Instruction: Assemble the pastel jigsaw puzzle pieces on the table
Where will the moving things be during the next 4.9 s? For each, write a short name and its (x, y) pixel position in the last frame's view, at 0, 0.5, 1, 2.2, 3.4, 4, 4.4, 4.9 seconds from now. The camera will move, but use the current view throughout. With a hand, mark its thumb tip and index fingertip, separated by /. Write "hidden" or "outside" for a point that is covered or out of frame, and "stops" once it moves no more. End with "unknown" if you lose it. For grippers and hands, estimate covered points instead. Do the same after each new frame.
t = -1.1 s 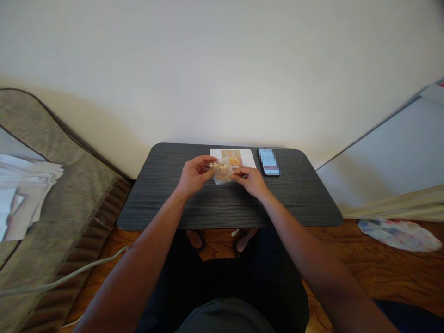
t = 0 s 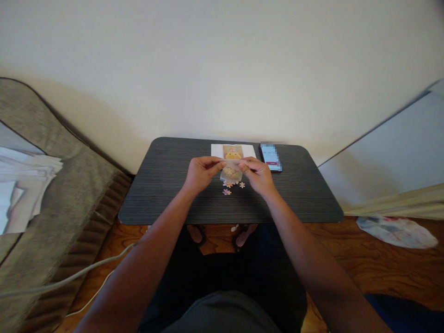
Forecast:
clear plastic bag: (231, 170) (230, 169) (230, 169) (233, 168) (181, 157) stops
left hand: (227, 164)/(226, 163) (228, 162)/(226, 161) (229, 165)/(225, 166) (231, 167)/(224, 169) (182, 158)/(175, 149) (207, 165)/(206, 161) (225, 186)/(228, 181) (221, 175)/(223, 172)
right hand: (240, 165)/(234, 166) (239, 166)/(234, 168) (237, 167)/(235, 169) (233, 169)/(233, 169) (234, 184)/(231, 177) (236, 178)/(236, 178) (234, 183)/(230, 177) (235, 178)/(233, 176)

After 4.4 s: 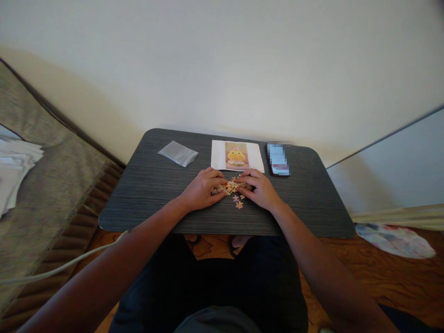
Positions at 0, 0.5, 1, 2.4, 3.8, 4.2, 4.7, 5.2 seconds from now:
pile of pastel jigsaw pieces: (232, 189) (233, 189) (234, 188) (218, 190) (229, 188) (227, 189) (227, 189) (234, 190)
left hand: (227, 193)/(231, 186) (222, 179)/(225, 175) (221, 181)/(225, 177) (216, 182)/(224, 176) (219, 176)/(219, 171) (218, 174)/(218, 171) (217, 174)/(218, 170) (217, 180)/(221, 176)
right hand: (237, 189)/(233, 182) (239, 184)/(237, 181) (246, 178)/(246, 181) (219, 189)/(219, 187) (234, 191)/(231, 181) (228, 189)/(227, 184) (236, 186)/(233, 180) (246, 188)/(241, 177)

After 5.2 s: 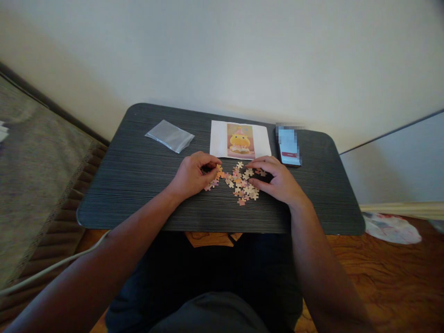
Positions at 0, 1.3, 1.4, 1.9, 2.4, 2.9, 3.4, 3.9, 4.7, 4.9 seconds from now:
left hand: (217, 170)/(221, 165) (224, 183)/(233, 177) (223, 182)/(231, 180) (227, 187)/(233, 182) (228, 182)/(232, 182) (230, 187)/(228, 186) (233, 192)/(224, 189) (225, 180)/(232, 174) (223, 179)/(230, 171) (223, 179)/(230, 171)
right hand: (251, 181)/(246, 167) (239, 190)/(233, 185) (243, 188)/(238, 186) (240, 180)/(237, 176) (253, 170)/(253, 167) (234, 183)/(238, 176) (239, 174)/(238, 175) (236, 172)/(232, 170) (246, 191)/(242, 186) (245, 192)/(242, 186)

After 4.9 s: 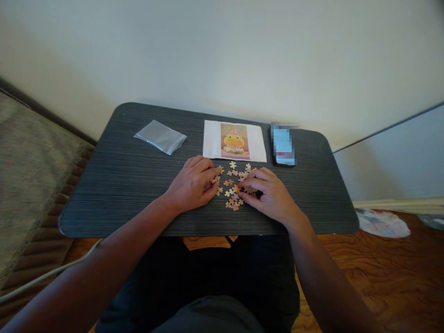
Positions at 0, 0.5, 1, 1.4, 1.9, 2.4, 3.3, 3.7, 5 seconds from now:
left hand: (216, 181)/(223, 172) (213, 180)/(224, 172) (214, 179)/(220, 170) (215, 181)/(222, 169) (217, 180)/(222, 171) (223, 200)/(227, 187) (223, 203)/(233, 194) (220, 191)/(227, 184) (203, 176)/(212, 165)
right hand: (239, 194)/(237, 188) (241, 181)/(238, 180) (230, 183)/(231, 181) (252, 183)/(250, 176) (252, 195)/(250, 179) (247, 208)/(243, 200) (259, 185)/(255, 178) (253, 174)/(254, 172) (259, 170)/(257, 167)

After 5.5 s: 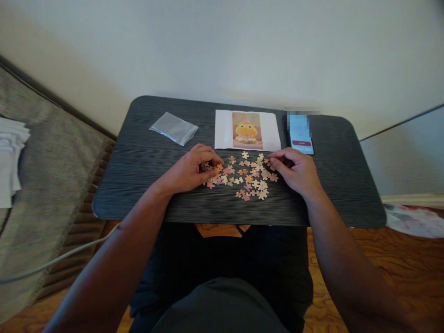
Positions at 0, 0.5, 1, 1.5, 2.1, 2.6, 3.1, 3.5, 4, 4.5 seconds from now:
orange jigsaw piece: (219, 168) (217, 158) (222, 161) (222, 161) hidden hidden hidden hidden hidden hidden
left hand: (219, 171)/(225, 167) (218, 163)/(221, 152) (219, 169)/(219, 166) (215, 160)/(214, 159) (203, 154)/(204, 152) (201, 163)/(205, 161) (200, 161)/(205, 157) (204, 160)/(209, 156) (202, 158)/(210, 156) (201, 157)/(207, 153)

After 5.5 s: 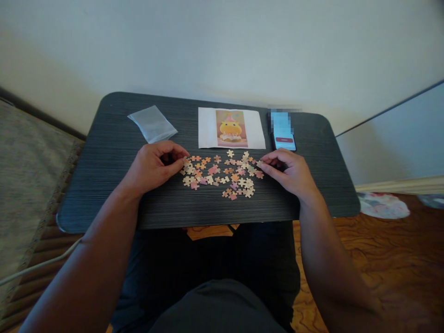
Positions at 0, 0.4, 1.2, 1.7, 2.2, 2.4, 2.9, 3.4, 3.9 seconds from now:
pink jigsaw piece: (259, 174) (259, 174) (263, 175) (266, 183) stops
pale pink jigsaw piece: (259, 164) (271, 169) (271, 168) (271, 168) (271, 168) (271, 167) (272, 167) (265, 166) (258, 166)
left hand: (189, 161)/(189, 158) (186, 159)/(188, 155) (187, 159)/(189, 154) (186, 159)/(188, 153) (197, 173)/(196, 165) (196, 172)/(196, 166) (192, 169)/(194, 165) (189, 166)/(195, 162) (189, 171)/(191, 168)
right hand: (262, 166)/(262, 164) (269, 174)/(267, 165) (265, 177)/(264, 177) (274, 174)/(268, 171) (252, 176)/(253, 172) (253, 176)/(255, 172) (265, 183)/(256, 182) (241, 174)/(238, 171) (259, 169)/(259, 168)

